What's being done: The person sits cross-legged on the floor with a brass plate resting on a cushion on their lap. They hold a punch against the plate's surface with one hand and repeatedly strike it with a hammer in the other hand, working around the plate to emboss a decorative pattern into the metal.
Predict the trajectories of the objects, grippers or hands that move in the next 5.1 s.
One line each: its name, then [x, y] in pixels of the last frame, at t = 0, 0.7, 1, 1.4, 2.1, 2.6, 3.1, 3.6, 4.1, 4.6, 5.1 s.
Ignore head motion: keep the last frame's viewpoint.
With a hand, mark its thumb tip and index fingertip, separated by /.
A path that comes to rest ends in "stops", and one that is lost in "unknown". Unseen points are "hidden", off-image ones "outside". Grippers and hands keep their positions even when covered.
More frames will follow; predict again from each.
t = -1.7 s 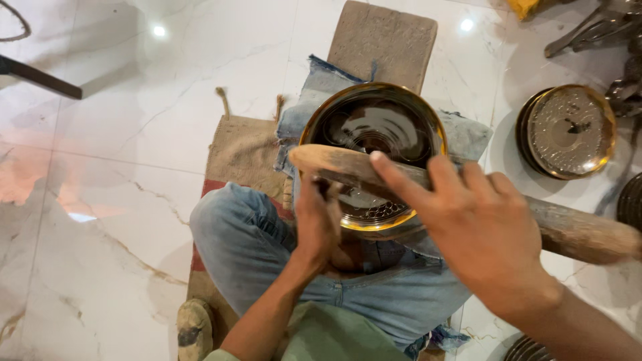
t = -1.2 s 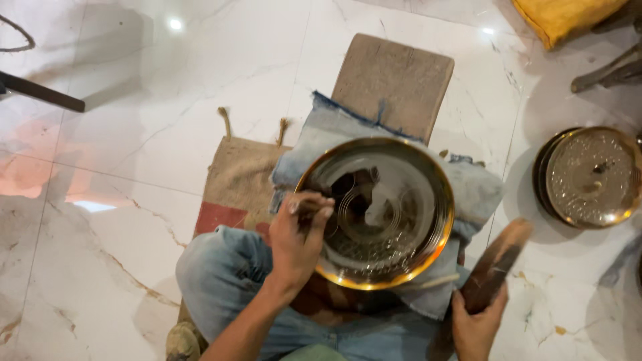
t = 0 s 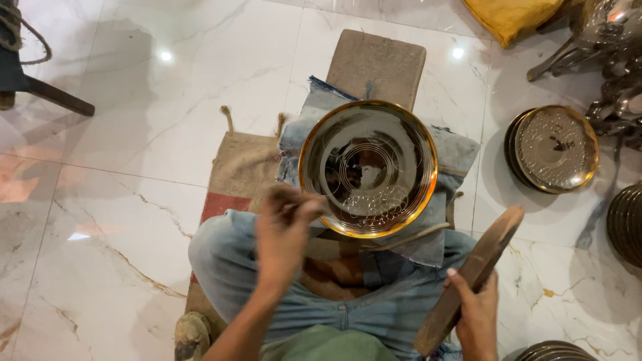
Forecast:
long wooden mallet stick: [469, 281] [398, 130] [452, 178] [451, 158] [461, 266] [447, 260] [444, 178] [464, 188] [391, 191] [430, 195] [463, 294]
small metal punch: [287, 209] [328, 193] [333, 190] [349, 188] [384, 210] [362, 181] [361, 185] [330, 191] [327, 192] [324, 193] [395, 224]
left hand: [312, 205]/[301, 199] [341, 195]/[330, 186] [345, 196]/[337, 185] [352, 198]/[350, 180] [371, 223]/[394, 209] [363, 201]/[368, 170] [351, 197]/[367, 174] [340, 196]/[331, 186] [333, 207]/[322, 195] [344, 193]/[331, 184] [378, 234]/[407, 220]
right hand: [450, 271]/[471, 260] [394, 169]/[418, 97] [433, 183]/[392, 137] [438, 189]/[465, 135] [430, 269]/[474, 247] [430, 264]/[466, 237] [438, 211]/[457, 161] [440, 187]/[388, 144] [394, 194]/[341, 155] [413, 215]/[448, 178] [428, 296]/[474, 282]

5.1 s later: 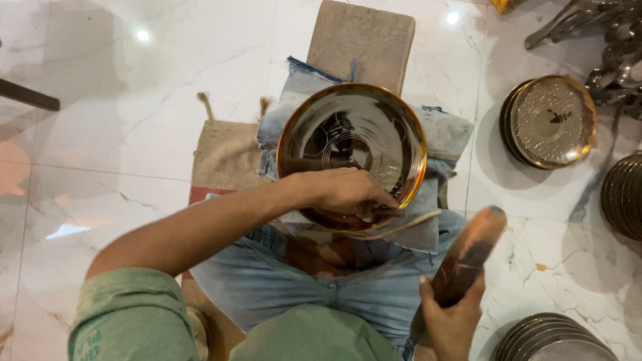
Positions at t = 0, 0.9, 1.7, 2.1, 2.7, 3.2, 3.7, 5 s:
long wooden mallet stick: [456, 276] [434, 262] [468, 167] [451, 186] [434, 292] [431, 285] [451, 269] [445, 168]
small metal punch: [386, 211] [383, 208] [327, 189] [359, 187] [381, 230] [388, 219] [381, 209] [349, 186]
left hand: [369, 222]/[398, 206] [376, 212]/[394, 196] [342, 192]/[327, 182] [359, 200]/[365, 178] [363, 236]/[379, 229] [371, 232]/[401, 218] [369, 221]/[393, 204] [352, 198]/[355, 176]
right hand: [422, 279]/[468, 263] [423, 272]/[461, 243] [430, 172]/[380, 124] [457, 216]/[451, 164] [406, 290]/[452, 277] [405, 292]/[454, 271] [421, 270]/[459, 242] [446, 197]/[441, 141]

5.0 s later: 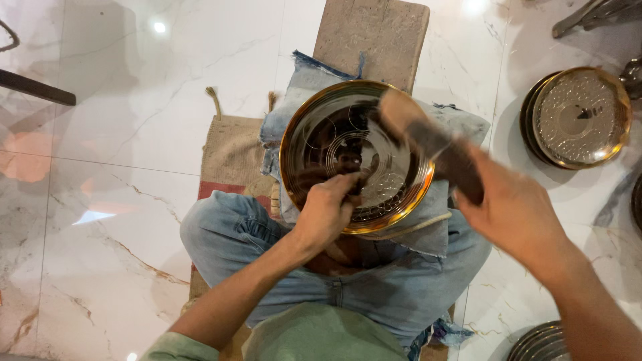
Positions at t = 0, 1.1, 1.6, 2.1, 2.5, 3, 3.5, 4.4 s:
long wooden mallet stick: [456, 168] [495, 281] [475, 184] [421, 127] [482, 180] [475, 226] [458, 275] [463, 180]
small metal punch: [356, 185] [397, 213] [365, 185] [331, 185] [350, 184] [388, 201] [397, 202] [348, 181]
left hand: [359, 197]/[362, 174] [380, 225]/[407, 211] [359, 200]/[372, 176] [348, 191]/[336, 184] [358, 195]/[353, 179] [376, 213]/[393, 193] [380, 214]/[404, 197] [357, 191]/[352, 168]
right hand: [456, 198]/[453, 139] [442, 272]/[486, 262] [458, 220]/[467, 163] [419, 165]/[428, 92] [451, 183]/[409, 131] [454, 237]/[493, 198] [434, 280]/[481, 259] [465, 203]/[424, 142]

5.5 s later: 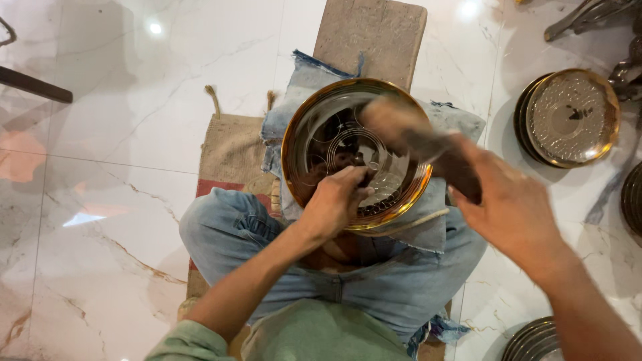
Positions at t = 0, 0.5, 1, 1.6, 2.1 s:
long wooden mallet stick: [451, 165] [452, 240] [487, 262] [472, 205] [489, 193]
small metal punch: [364, 178] [386, 182] [394, 191] [380, 177] [337, 179]
left hand: [365, 193]/[372, 170] [385, 190]/[395, 168] [375, 202]/[404, 188] [371, 191]/[392, 167] [347, 182]/[336, 176]
right hand: [464, 200]/[453, 147] [448, 259]/[476, 219] [453, 274]/[507, 253] [459, 229]/[476, 183] [454, 187]/[389, 146]

